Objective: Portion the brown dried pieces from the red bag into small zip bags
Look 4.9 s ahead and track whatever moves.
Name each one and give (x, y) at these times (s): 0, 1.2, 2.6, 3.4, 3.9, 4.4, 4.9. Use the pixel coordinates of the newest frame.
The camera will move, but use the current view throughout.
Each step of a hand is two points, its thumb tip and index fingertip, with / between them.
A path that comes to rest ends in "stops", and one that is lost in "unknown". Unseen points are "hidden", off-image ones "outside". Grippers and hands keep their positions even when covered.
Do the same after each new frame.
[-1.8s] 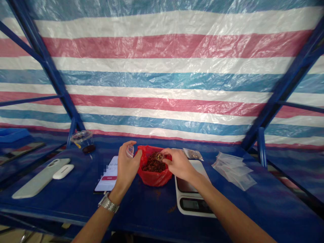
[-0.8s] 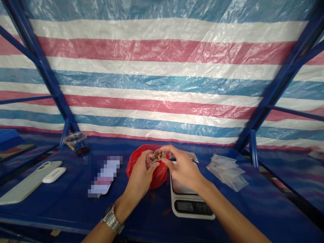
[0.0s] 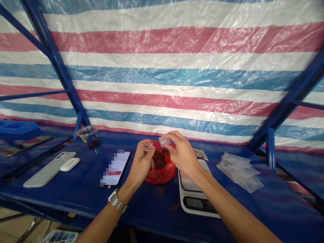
small clear scoop cup: (165, 141) (162, 160) (157, 156) (152, 148) (162, 155) (161, 158) (158, 156)
small clear zip bag: (147, 148) hidden (139, 155) (146, 157) stops
right hand: (169, 147)/(159, 141) (168, 161)/(162, 156) (159, 158)/(156, 155) (157, 150)/(149, 147) (169, 156)/(163, 154) (165, 161)/(160, 157) (165, 159)/(158, 156)

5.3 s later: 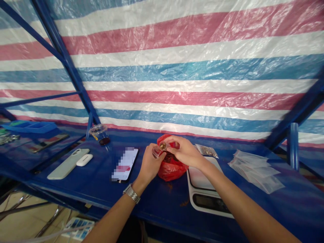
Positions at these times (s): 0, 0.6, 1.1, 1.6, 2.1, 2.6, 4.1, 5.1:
small clear scoop cup: (163, 146) (165, 143) (169, 152) (168, 153) (169, 156) (166, 156) (171, 153) (176, 153)
small clear zip bag: (156, 153) (156, 153) (158, 155) (156, 155) (154, 154) (152, 153) (154, 152) (163, 155)
left hand: (164, 152)/(160, 150) (163, 153)/(158, 150) (162, 158)/(163, 154) (160, 159)/(159, 155) (162, 156)/(160, 150) (161, 150)/(158, 149) (158, 152)/(155, 147) (157, 154)/(163, 153)
right hand: (168, 148)/(162, 145) (169, 146)/(162, 143) (175, 154)/(171, 151) (175, 155)/(167, 152) (176, 158)/(166, 155) (175, 159)/(166, 154) (172, 152)/(169, 150) (178, 153)/(177, 153)

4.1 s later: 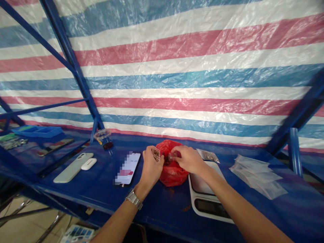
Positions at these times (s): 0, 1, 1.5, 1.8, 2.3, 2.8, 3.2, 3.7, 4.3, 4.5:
small clear zip bag: (156, 156) (165, 159) (162, 155) (162, 151) (191, 154) (204, 171) (213, 179) (213, 179) (211, 179) (209, 174)
left hand: (160, 156)/(157, 152) (159, 158)/(165, 157) (162, 155)/(163, 155) (168, 151)/(163, 147) (197, 163)/(190, 142) (195, 162)/(197, 161) (192, 155)/(199, 156) (189, 155)/(197, 158) (182, 154)/(190, 156) (182, 155)/(189, 156)
right hand: (173, 156)/(171, 154) (180, 158)/(179, 157) (182, 154)/(178, 151) (179, 159)/(175, 157) (200, 151)/(196, 150) (209, 159)/(205, 161) (221, 156)/(215, 155) (231, 159)/(222, 157) (211, 166)/(213, 162) (205, 174)/(212, 164)

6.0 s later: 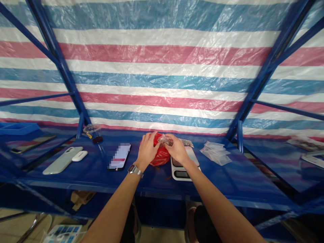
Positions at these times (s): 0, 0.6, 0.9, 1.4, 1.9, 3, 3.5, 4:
small clear zip bag: (165, 140) (175, 138) (178, 144) (187, 153) (189, 153) (189, 153) (186, 150) (181, 148)
left hand: (159, 142)/(158, 133) (172, 137)/(172, 135) (172, 138)/(175, 139) (170, 138)/(173, 138) (167, 140)/(173, 140) (165, 141)/(171, 142) (181, 144)/(181, 145) (178, 140)/(177, 143)
right hand: (165, 144)/(164, 136) (173, 138)/(177, 132) (180, 136)/(181, 138) (189, 142)/(187, 141) (191, 138)/(189, 139) (189, 144)/(191, 142) (188, 140)/(186, 137) (183, 141)/(184, 136)

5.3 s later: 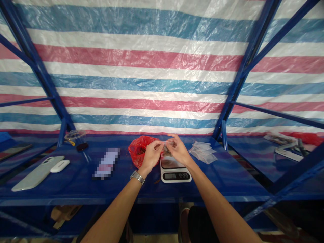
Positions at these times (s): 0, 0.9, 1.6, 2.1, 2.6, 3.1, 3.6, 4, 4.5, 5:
red plastic bag of dried pieces: (141, 151) (141, 151) (149, 152) (146, 151) (148, 154) (148, 151) (147, 148) (146, 152) stops
small clear zip bag: (167, 150) (167, 150) (175, 143) (178, 144) stops
left hand: (166, 144)/(166, 144) (166, 145)/(166, 146) (140, 141)/(139, 136) (136, 141)/(138, 140) (141, 147)/(140, 147) (139, 145)/(142, 146) (134, 146)/(132, 139) (137, 152)/(141, 147) (134, 161)/(134, 141) (138, 153)/(136, 145)
right hand: (166, 144)/(167, 136) (166, 145)/(167, 137) (173, 140)/(173, 138) (158, 154)/(152, 154) (156, 163)/(152, 164) (156, 156)/(153, 158) (165, 151)/(157, 150) (155, 156)/(152, 157) (161, 161)/(157, 161) (165, 153)/(156, 150)

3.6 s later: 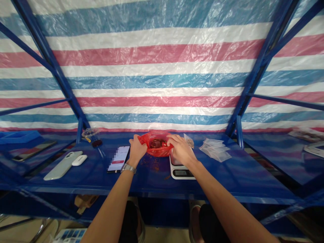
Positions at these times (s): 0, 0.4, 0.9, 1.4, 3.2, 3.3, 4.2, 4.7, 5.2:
small clear zip bag: hidden hidden hidden hidden hidden hidden hidden (208, 148) (187, 136)
left hand: (144, 143)/(142, 136) (147, 149)/(150, 143) (144, 157)/(143, 138) (147, 149)/(145, 141) (162, 148)/(165, 150) (163, 150)/(166, 150) (155, 140)/(160, 139) (144, 153)/(148, 144) (168, 144)/(167, 132)
right hand: (175, 148)/(167, 146) (164, 152)/(162, 154) (171, 157)/(166, 157) (174, 150)/(165, 147) (172, 148)/(166, 139) (171, 147)/(164, 138) (209, 141)/(206, 135) (209, 143)/(210, 145) (189, 133)/(186, 131)

